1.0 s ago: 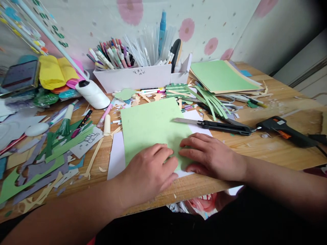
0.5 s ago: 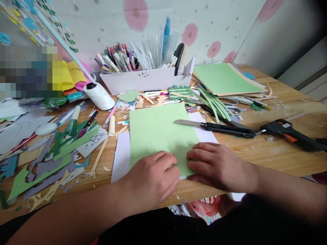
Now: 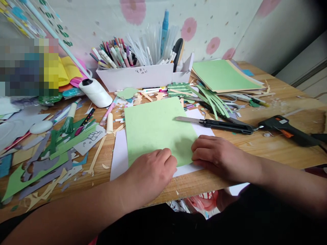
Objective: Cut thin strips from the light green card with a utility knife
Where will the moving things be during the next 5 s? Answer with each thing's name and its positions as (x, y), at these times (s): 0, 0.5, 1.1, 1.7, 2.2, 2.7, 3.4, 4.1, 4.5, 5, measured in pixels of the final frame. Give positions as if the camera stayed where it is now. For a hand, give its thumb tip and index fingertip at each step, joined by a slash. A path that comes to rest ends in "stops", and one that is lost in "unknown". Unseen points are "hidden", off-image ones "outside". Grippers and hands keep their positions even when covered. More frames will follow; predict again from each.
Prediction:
left hand: (171, 165)/(167, 171) (165, 163)/(180, 165) (164, 164)/(180, 165) (160, 163)/(181, 165) (169, 161)/(183, 168) (166, 164)/(175, 169) (151, 178)/(161, 173) (146, 172)/(160, 172) (131, 179)/(150, 170) (191, 232)/(174, 176)
right hand: (195, 161)/(199, 165) (192, 152)/(196, 156) (192, 152)/(197, 155) (202, 150)/(212, 150) (204, 172)/(192, 166) (197, 170)/(186, 164) (187, 179)/(178, 167) (179, 222)/(162, 169) (179, 230)/(162, 170) (177, 215)/(162, 171)

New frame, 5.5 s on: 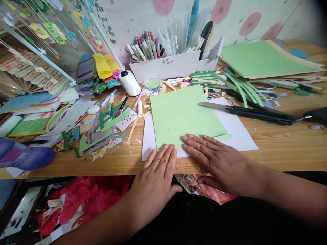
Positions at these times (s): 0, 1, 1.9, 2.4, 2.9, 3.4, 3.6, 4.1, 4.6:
light green card sheet: (184, 114) (185, 116) (184, 114) (183, 116) (186, 111) (183, 110) (184, 109) (190, 107) (191, 107)
black utility knife: (247, 112) (247, 112) (247, 112) (247, 112) (247, 112) (243, 111) (242, 113) (259, 121) (272, 142)
left hand: (182, 184)/(176, 152) (174, 171)/(175, 151) (174, 169)/(179, 150) (154, 168)/(170, 152) (158, 156)/(165, 150) (197, 140)/(204, 137) (194, 140)/(205, 138) (198, 137)/(206, 134) (197, 136)/(209, 124)
right hand: (197, 175)/(183, 147) (241, 167)/(230, 138) (197, 156)/(191, 151) (239, 147)/(223, 139) unknown

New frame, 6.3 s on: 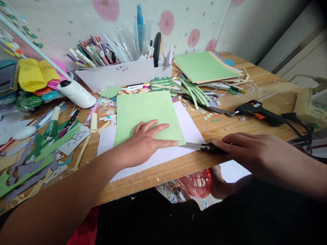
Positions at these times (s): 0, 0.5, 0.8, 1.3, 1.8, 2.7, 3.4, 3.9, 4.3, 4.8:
light green card sheet: (148, 118) (149, 121) (149, 122) (150, 123) (149, 123) (150, 123) (150, 123) (145, 123) (143, 120) (143, 125)
black utility knife: (215, 148) (214, 150) (211, 152) (199, 156) (185, 160) (160, 167) (154, 171) (182, 147) (177, 144) (177, 144)
thin light green card strip: hidden hidden hidden hidden hidden hidden hidden (150, 149) (150, 146) (188, 98)
left hand: (153, 144)/(177, 146) (162, 147)/(178, 145) (164, 147)/(177, 145) (165, 148)/(179, 146) (166, 149)/(180, 147) (166, 150)/(179, 147) (161, 145)/(174, 139) (135, 160)/(125, 150) (129, 145)/(124, 148) (128, 114)/(126, 121)
right hand: (235, 154)/(214, 146) (237, 156)/(215, 149) (232, 161)/(210, 151) (223, 163)/(200, 155) (206, 168)/(188, 162) (174, 174)/(168, 173) (172, 175)/(160, 174) (193, 147)/(180, 147) (175, 137)/(165, 123) (198, 95)/(205, 107)

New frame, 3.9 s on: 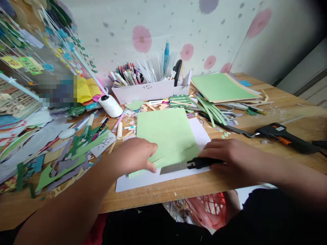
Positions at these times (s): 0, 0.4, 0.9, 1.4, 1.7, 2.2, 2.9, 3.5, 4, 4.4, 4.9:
black utility knife: (200, 163) (195, 158) (195, 158) (196, 158) (206, 142) (223, 135) stops
thin light green card strip: (169, 160) (170, 156) (206, 114) hidden hidden hidden hidden hidden hidden hidden hidden
left hand: (154, 169)/(146, 158) (151, 154)/(147, 156) (152, 125)/(150, 131) (152, 168)/(151, 153) (153, 172)/(152, 155) (157, 173)/(153, 158) (170, 169)/(163, 163) (170, 161)/(173, 161) (170, 161)/(182, 160) (173, 160)/(177, 166) (164, 156)/(180, 160)
right hand: (213, 164)/(199, 162) (196, 152)/(186, 137) (218, 114)/(224, 125) (205, 148)/(198, 138) (216, 145)/(214, 144) (198, 162)/(191, 153) (195, 158)/(197, 161) (188, 155)/(194, 158) (189, 154)/(194, 155) (189, 154)/(198, 154) (200, 152)/(210, 153)

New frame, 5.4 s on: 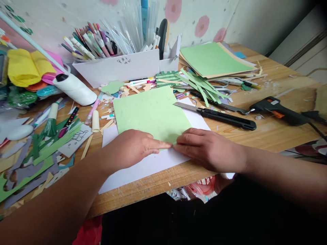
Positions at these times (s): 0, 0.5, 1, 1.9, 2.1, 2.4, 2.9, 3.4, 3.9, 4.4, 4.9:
left hand: (158, 150)/(169, 147) (145, 148)/(165, 151) (131, 155)/(152, 153) (143, 183)/(150, 163) (181, 183)/(166, 149) (176, 179)/(165, 148) (118, 185)/(130, 164) (122, 186)/(132, 168) (108, 183)/(126, 167) (109, 182)/(120, 172) (149, 156)/(146, 156)
right hand: (187, 154)/(174, 150) (182, 157)/(174, 152) (177, 162)/(172, 151) (176, 166)/(172, 154) (174, 169)/(175, 156) (170, 175)/(172, 154) (175, 172)/(169, 150) (167, 180)/(161, 154) (198, 159)/(188, 142) (208, 151)/(194, 140) (189, 144)/(194, 147)

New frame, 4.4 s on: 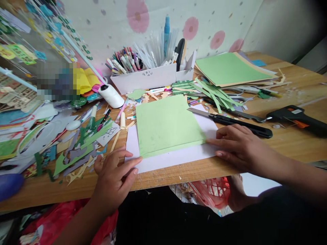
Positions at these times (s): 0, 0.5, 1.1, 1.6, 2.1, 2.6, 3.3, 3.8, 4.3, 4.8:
left hand: (132, 167)/(139, 161) (163, 151)/(161, 151) (180, 150)/(167, 150) (179, 149)/(171, 146) (180, 149)/(176, 147) (179, 149)/(177, 147) (176, 146)/(191, 150) (178, 146)/(189, 150) (144, 158)/(158, 159) (129, 167)/(138, 162)
right hand: (217, 152)/(205, 141) (200, 144)/(204, 147) (200, 143)/(204, 145) (202, 141)/(205, 137) (204, 154)/(191, 150) (194, 160)/(184, 150) (217, 153)/(204, 143) (205, 157)/(198, 151) (201, 157)/(196, 152) (219, 152)/(208, 145)

